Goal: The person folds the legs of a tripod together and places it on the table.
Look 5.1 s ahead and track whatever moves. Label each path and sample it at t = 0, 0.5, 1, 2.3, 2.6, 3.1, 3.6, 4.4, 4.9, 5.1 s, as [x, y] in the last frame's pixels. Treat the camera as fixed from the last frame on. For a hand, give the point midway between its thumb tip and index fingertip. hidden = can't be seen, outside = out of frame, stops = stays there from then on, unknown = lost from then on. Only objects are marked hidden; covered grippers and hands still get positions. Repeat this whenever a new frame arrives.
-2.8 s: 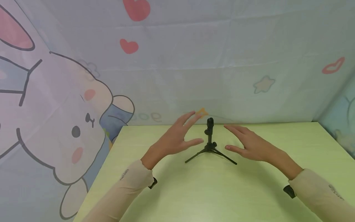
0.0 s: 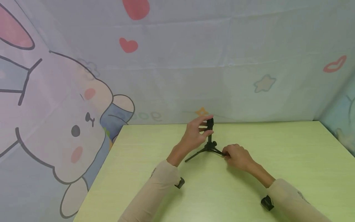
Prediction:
right hand: [220, 155] [219, 155] [220, 154] [214, 151] [215, 149] [213, 142] [213, 145] [211, 140] stops

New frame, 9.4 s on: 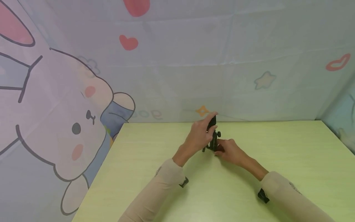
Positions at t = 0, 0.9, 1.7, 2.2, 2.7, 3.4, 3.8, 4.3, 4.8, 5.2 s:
left hand: [214, 119] [214, 118] [202, 135] [204, 147] [207, 147] stops

